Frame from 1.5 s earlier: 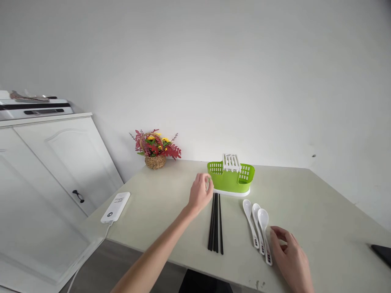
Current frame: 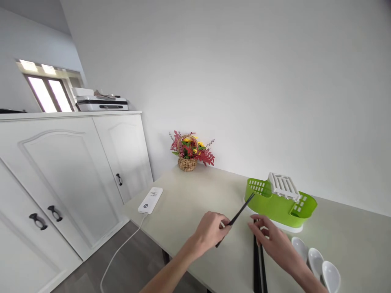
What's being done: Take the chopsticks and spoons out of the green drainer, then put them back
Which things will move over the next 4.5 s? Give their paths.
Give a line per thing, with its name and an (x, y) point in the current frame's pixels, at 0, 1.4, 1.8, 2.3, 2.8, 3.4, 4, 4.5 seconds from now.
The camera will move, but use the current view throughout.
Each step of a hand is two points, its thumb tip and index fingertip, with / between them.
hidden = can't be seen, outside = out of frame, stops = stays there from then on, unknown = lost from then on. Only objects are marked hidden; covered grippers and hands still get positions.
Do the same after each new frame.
pair of black chopsticks: (236, 218) (264, 176) stops
pair of black chopsticks: (263, 265) (263, 265) (263, 265) (263, 265) (256, 253) (248, 232) (239, 209) (235, 215)
left hand: (231, 228)/(232, 230) (233, 230)/(232, 231) (233, 229)/(233, 231) (234, 229)/(234, 233) (234, 229)/(234, 233) (234, 230)/(234, 235) (237, 232)/(243, 241) (231, 235)/(237, 240)
right hand: (250, 224)/(250, 221) (264, 162)/(267, 165) (272, 172)/(271, 173) (261, 241)/(265, 246) (253, 242)/(259, 240) unknown

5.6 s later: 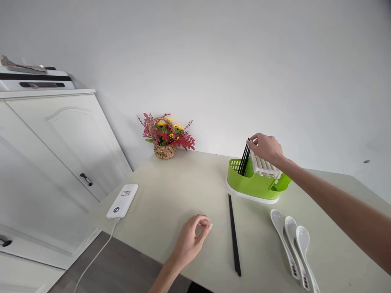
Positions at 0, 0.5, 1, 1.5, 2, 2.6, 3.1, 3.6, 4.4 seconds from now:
pair of black chopsticks: (234, 234) (234, 234) (225, 236) (213, 237) (225, 237) (236, 146) (239, 153) (243, 156) (243, 156)
white soup spoon: (306, 257) (306, 257) (306, 257) (306, 257) (306, 257) (306, 257) (306, 257) (306, 257) (320, 214)
left hand: (210, 225)/(211, 225) (212, 226)/(213, 228) (211, 224)/(212, 223) (206, 204)/(209, 203) (213, 197)/(213, 196) (236, 129)/(230, 129) (246, 146)/(240, 145) (211, 170)/(210, 175) (205, 199)/(206, 205)
right hand: (248, 141)/(250, 142) (232, 208)/(238, 210) unknown

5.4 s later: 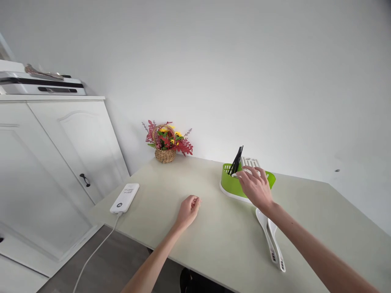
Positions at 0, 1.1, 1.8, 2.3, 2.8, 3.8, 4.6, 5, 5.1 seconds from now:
white soup spoon: (274, 240) (277, 240) (263, 172) (235, 166) (226, 168) (228, 171) stops
white soup spoon: (267, 234) (267, 234) (267, 234) (267, 234) (267, 234) (248, 227) (228, 157) (226, 160) (226, 161)
right hand: (243, 177)/(237, 176) (267, 218)/(269, 218) (271, 160)/(271, 164) (235, 164)/(233, 161) (223, 172)/(224, 165) (240, 210)/(242, 209) (228, 151)/(227, 150) (219, 169)/(222, 163) (219, 170)/(222, 164)

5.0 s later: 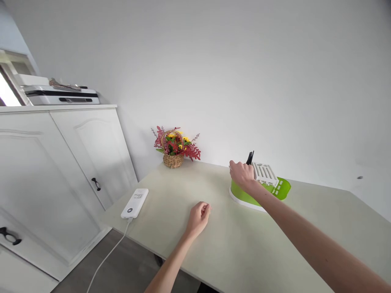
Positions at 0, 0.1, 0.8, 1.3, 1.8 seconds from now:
green cutlery drainer: (258, 189) (258, 189) (259, 188) (286, 189) hidden
right hand: (230, 174)/(233, 168) (230, 176)/(233, 169) (257, 175)/(257, 168) (292, 174)/(288, 168) unknown

